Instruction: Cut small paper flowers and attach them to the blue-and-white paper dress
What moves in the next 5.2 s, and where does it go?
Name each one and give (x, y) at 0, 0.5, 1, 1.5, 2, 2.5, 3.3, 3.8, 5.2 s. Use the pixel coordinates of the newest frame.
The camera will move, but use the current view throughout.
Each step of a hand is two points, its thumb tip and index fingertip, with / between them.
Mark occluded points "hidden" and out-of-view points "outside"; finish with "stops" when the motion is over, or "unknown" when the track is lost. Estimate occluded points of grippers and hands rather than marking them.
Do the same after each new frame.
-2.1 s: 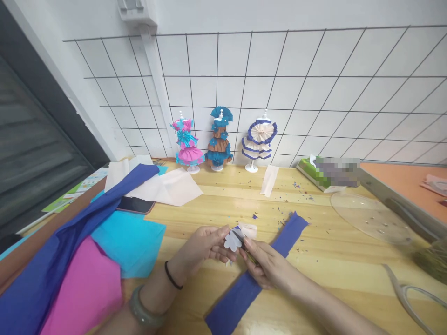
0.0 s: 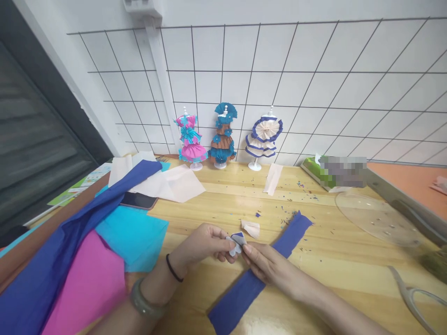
left hand: (237, 244)/(238, 254) (236, 246)/(238, 255) (241, 243)/(239, 252) (241, 244)/(240, 249) (241, 243)/(240, 250) (231, 221)/(241, 244) (241, 240)/(240, 248) stops
right hand: (246, 245)/(229, 258) (245, 247)/(231, 262) (245, 240)/(236, 263) (246, 238)/(249, 267) (246, 237)/(248, 264) (248, 237)/(249, 264) (246, 236)/(249, 263) (247, 236)/(249, 262) (247, 234)/(243, 258)

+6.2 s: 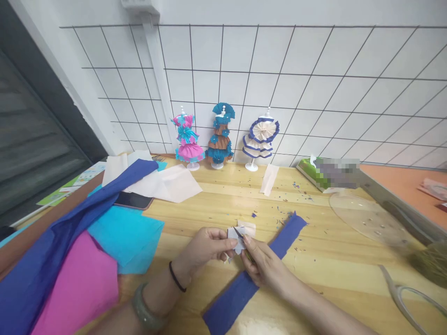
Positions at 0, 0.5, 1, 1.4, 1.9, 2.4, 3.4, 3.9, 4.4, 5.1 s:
right hand: (243, 236)/(242, 257) (244, 236)/(242, 258) (243, 236)/(247, 261) (243, 236)/(247, 262) (244, 237)/(247, 261) (245, 236)/(244, 259) (245, 238)/(243, 261) (245, 238)/(244, 259) (245, 238)/(249, 262) (244, 238)/(245, 262)

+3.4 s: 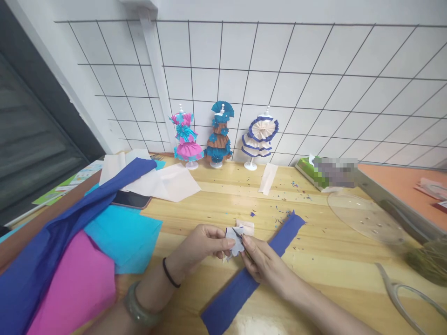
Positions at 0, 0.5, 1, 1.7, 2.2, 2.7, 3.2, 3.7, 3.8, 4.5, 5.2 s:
paper flower template with folded blue paper: (234, 240) (234, 241) (233, 240) (233, 240) (230, 241) (228, 240) (226, 235) (236, 244) (238, 240) (234, 232) (224, 226)
black and yellow thread snips: (242, 239) (242, 239) (242, 239) (242, 241) (244, 247) (249, 255) (253, 249) (254, 241) (256, 239) (257, 237) (242, 244)
left hand: (235, 242)/(233, 251) (236, 243)/(232, 252) (235, 242)/(232, 250) (233, 241)/(231, 248) (232, 241)/(230, 246) (232, 241)/(229, 245) (225, 235)/(226, 238) (239, 248)/(234, 254) (238, 243)/(236, 248) (235, 234)/(239, 236) (226, 226)/(227, 230)
right hand: (244, 237)/(241, 260) (243, 237)/(243, 258) (244, 238)/(248, 262) (243, 237)/(244, 262) (245, 237)/(247, 262) (244, 235)/(243, 260) (253, 245)/(246, 265) (234, 250)/(249, 259) (236, 246)/(250, 257) (235, 238)/(245, 246) (244, 233)/(239, 253)

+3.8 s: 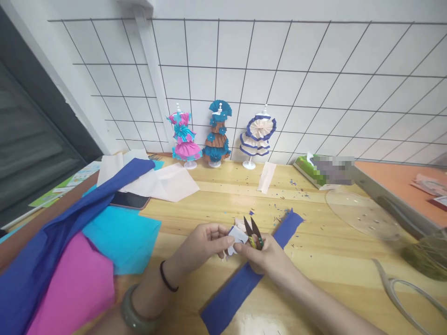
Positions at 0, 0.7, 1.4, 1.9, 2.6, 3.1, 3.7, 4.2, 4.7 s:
paper flower template with folded blue paper: (237, 238) (233, 231) (223, 225) (225, 226) (229, 232) stops
black and yellow thread snips: (254, 237) (256, 236) (241, 243) (243, 249) (244, 246) (242, 242) stops
left hand: (236, 242)/(235, 246) (234, 232)/(238, 234) (224, 225)/(225, 229) (227, 227)/(230, 231) (232, 232)/(237, 239) stops
right hand: (234, 245)/(249, 255) (234, 237)/(243, 245) (243, 232)/(238, 252) (240, 232)/(234, 250) (242, 230)/(238, 249) (243, 231)/(240, 251) stops

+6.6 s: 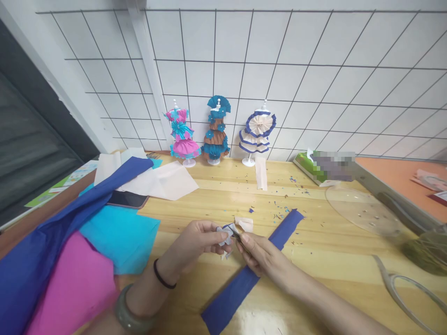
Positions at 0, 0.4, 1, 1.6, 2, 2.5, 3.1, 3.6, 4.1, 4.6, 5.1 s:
left hand: (230, 235)/(232, 242) (230, 234)/(232, 242) (232, 232)/(232, 241) (231, 231)/(231, 241) (230, 232)/(232, 243) (228, 235)/(230, 244) (229, 239)/(231, 249) (229, 241)/(232, 251) stops
right hand: (243, 234)/(248, 258) (242, 233)/(245, 256) (244, 233)/(243, 256) (243, 232)/(244, 256) (242, 236)/(248, 259) (243, 237)/(249, 261) (243, 240)/(251, 262) (242, 242)/(242, 262) stops

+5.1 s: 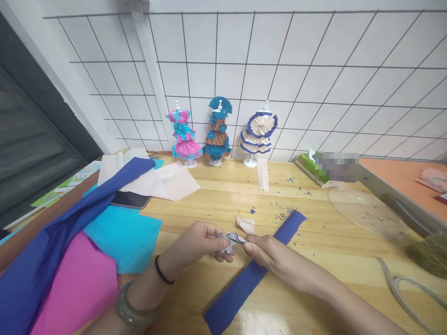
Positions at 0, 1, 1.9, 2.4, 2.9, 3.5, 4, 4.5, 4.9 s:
right hand: (246, 245)/(248, 262) (249, 249)/(255, 260) (247, 247)/(252, 260) (245, 243)/(246, 264) (245, 244)/(243, 261) (245, 242)/(242, 262) (245, 240)/(241, 262) (244, 239)/(239, 262) (243, 241)/(236, 262)

